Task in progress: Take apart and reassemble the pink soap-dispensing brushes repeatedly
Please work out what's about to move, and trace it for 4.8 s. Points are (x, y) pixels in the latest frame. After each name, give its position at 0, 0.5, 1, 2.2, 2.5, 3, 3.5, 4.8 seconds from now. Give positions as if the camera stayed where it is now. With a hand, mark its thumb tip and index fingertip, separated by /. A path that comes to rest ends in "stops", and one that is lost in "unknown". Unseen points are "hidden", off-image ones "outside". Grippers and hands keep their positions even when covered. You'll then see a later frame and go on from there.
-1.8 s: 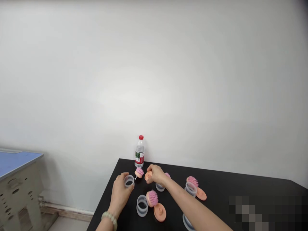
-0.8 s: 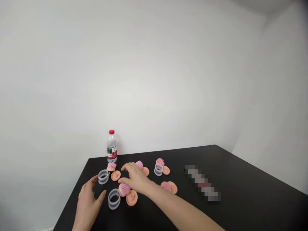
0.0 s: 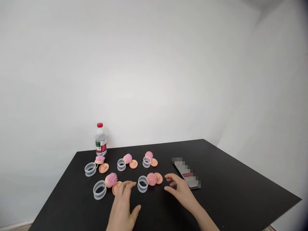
clear plastic brush body: (143, 184) (142, 183) (127, 196) (125, 204) stops
pink bristle brush head: (152, 179) (151, 179) (135, 181) (133, 198) (135, 198) (135, 197) (136, 201) (136, 199)
left hand: (134, 204)/(136, 185) (143, 191)/(144, 181) (131, 200)/(128, 185) (135, 208)/(127, 197) (130, 213)/(130, 197) (129, 212)/(129, 199) (131, 214)/(129, 203) (128, 198)/(131, 195)
right hand: (167, 188)/(164, 180) (152, 188)/(145, 176) (131, 188)/(131, 174) (132, 207)/(126, 189) (133, 212)/(129, 188) (133, 211)/(130, 187) (132, 217)/(128, 198) (128, 215)/(130, 191)

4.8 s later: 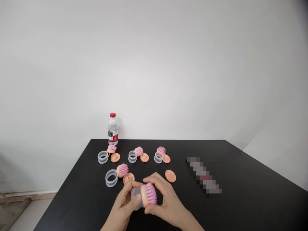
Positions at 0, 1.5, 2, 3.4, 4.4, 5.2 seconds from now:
clear plastic brush body: (137, 198) (138, 203) (142, 202) (137, 195) (142, 197) (135, 201)
pink bristle brush head: (149, 194) (148, 197) (130, 195) (133, 195) (133, 195) (123, 205)
peach round cap: (170, 176) (170, 176) (168, 175) (145, 197) (150, 199) (146, 191)
left hand: (140, 193)/(143, 190) (148, 206)/(146, 189) (140, 202)/(132, 175) (137, 211)/(139, 186) (141, 210)/(140, 196) (137, 203)/(133, 188)
right hand: (140, 210)/(143, 186) (143, 212)/(144, 193) (168, 180)/(163, 168) (146, 220)/(150, 202) (149, 209)/(145, 195) (149, 202)/(143, 180)

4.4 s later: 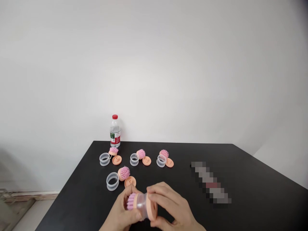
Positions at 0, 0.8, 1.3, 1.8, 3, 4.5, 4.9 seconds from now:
clear plastic brush body: (141, 205) (134, 210) (143, 206) (144, 207) (176, 145) (169, 142) (169, 142)
pink bristle brush head: (132, 202) (120, 215) (131, 211) (132, 213) (177, 141) (170, 138) (170, 138)
peach round cap: (152, 207) (147, 199) (151, 198) (151, 198) hidden (169, 144) (169, 144)
clear plastic brush body: (161, 161) (161, 161) (161, 161) (161, 161) (161, 161) (154, 196) (151, 197)
left hand: (142, 218)/(141, 202) (138, 210)/(134, 193) (143, 211)/(136, 191) (147, 219)/(139, 197) unknown
right hand: (150, 217)/(147, 201) (150, 208)/(144, 184) (157, 212)/(148, 185) (148, 203)/(150, 200) (174, 141)/(175, 142) (151, 199)/(151, 196) (161, 160)/(161, 147)

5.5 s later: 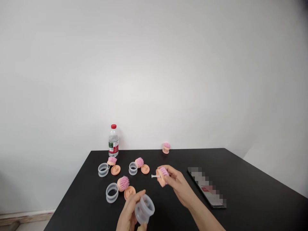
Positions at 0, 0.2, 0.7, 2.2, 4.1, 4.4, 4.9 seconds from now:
clear plastic brush body: (144, 209) (143, 208) (142, 211) (143, 215) (148, 216) (144, 206) (146, 212)
pink bristle brush head: (162, 176) (159, 196) (154, 207) (154, 210) (138, 203) (132, 206) (138, 218)
peach round cap: (167, 169) (167, 169) (167, 169) (167, 169) (165, 171) (157, 183) (152, 197)
left hand: (144, 204)/(147, 195) (143, 216)/(142, 193) (147, 217)/(145, 202) (151, 228)/(146, 206) (141, 216)/(137, 189) (142, 215)/(138, 197) (146, 229)/(144, 212)
right hand: (162, 173)/(158, 172) (157, 200)/(152, 189) (151, 220)/(148, 193) (155, 230)/(149, 193) (165, 175)/(159, 169) (156, 179)/(152, 175) (150, 201)/(150, 190)

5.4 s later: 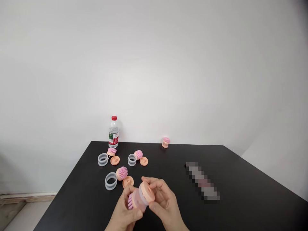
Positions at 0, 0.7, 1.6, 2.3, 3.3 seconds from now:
clear plastic brush body: (139, 199) (143, 202) (143, 204) (143, 205) (143, 195)
peach round cap: (147, 192) (152, 199) (151, 216) (153, 205) (150, 193)
left hand: (141, 213)/(139, 198) (145, 213)/(139, 205) unknown
right hand: (152, 206)/(150, 190) (154, 219)/(146, 187) outside (153, 210)/(145, 203) (155, 215)/(150, 175)

